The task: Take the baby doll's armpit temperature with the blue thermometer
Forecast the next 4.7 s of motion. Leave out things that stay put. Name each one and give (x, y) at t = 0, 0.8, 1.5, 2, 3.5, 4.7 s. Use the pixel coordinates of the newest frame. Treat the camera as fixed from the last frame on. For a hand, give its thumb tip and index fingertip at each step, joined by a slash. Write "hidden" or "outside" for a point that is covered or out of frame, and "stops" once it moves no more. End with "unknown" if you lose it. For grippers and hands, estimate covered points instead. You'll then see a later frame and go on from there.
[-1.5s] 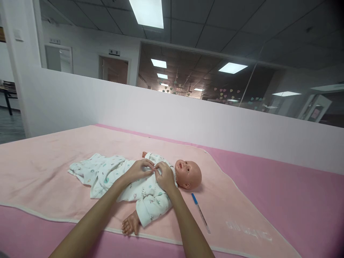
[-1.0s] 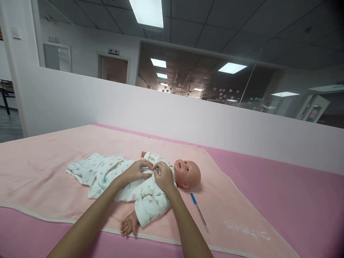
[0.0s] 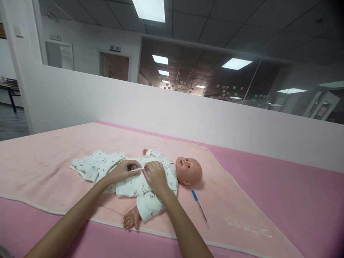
left hand: (141, 171)/(141, 171) (136, 172)/(141, 169) (139, 168)/(141, 168) (140, 169)/(142, 170) (141, 174)/(143, 173) (161, 160)/(167, 159)
right hand: (144, 170)/(144, 170) (144, 170)/(144, 170) (145, 168)/(145, 169) (145, 168)/(145, 170) (145, 169)/(145, 171) (199, 205)/(198, 207)

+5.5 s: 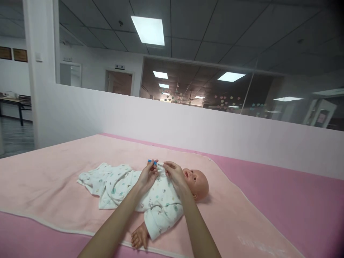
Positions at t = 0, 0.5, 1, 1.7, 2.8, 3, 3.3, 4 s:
blue-capped thermometer: (160, 164) (159, 162) (161, 162) (161, 163) (211, 219) (210, 224) (205, 222) (171, 165)
left hand: (153, 160)/(156, 161) (152, 161)/(153, 159) (154, 162)/(154, 160) (155, 162)/(155, 162) (168, 172)/(168, 172) (173, 182)/(175, 176) (173, 182)/(175, 182) (164, 170)/(165, 166)
right hand: (163, 164)/(163, 163) (170, 165)/(170, 162) (171, 164)/(171, 161) (171, 164)/(171, 161) (223, 228)/(225, 227) (216, 234)/(218, 234) (211, 235)/(209, 236) (181, 159)/(180, 160)

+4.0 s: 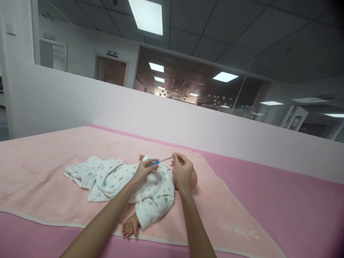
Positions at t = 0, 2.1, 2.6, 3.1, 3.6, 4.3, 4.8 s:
blue-capped thermometer: (164, 160) (176, 150) (188, 209) (193, 216) stops
left hand: (157, 164)/(158, 161) (125, 188)/(133, 163) (167, 173)/(168, 173) (165, 173)/(166, 174) (161, 172)/(161, 173) (162, 169)/(165, 168) (161, 169)/(165, 169)
right hand: (175, 155)/(174, 156) (176, 165)/(176, 159) (185, 206)/(178, 205) (198, 218)/(186, 204) (165, 169)/(158, 162) (163, 173)/(161, 164) (165, 172)/(161, 167)

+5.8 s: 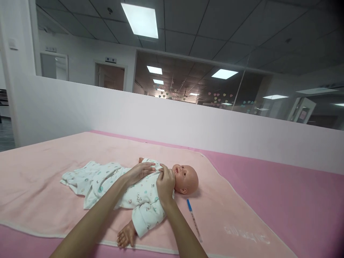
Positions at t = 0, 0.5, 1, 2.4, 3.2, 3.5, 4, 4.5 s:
left hand: (152, 165)/(155, 165) (149, 179)/(148, 180) (150, 177)/(150, 177) (148, 174)/(148, 176) (149, 176)/(150, 175) (149, 175)/(150, 175) (149, 175)/(150, 175) (147, 175)/(144, 177)
right hand: (163, 173)/(159, 165) (151, 178)/(150, 178) (152, 175)/(150, 176) stops

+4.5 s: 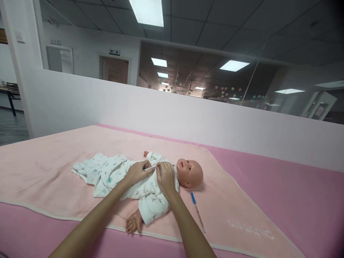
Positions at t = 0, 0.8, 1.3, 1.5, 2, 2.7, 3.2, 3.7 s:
left hand: (153, 169)/(150, 170) (142, 172)/(145, 166) (145, 167)/(146, 166) (145, 169)/(145, 169) stops

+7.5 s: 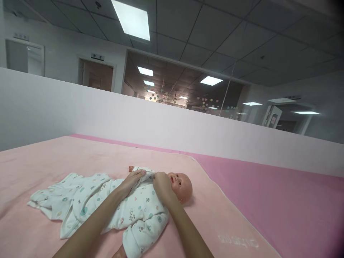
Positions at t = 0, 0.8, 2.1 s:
left hand: (147, 170)/(149, 176) (146, 175)/(144, 174) (149, 182)/(146, 173)

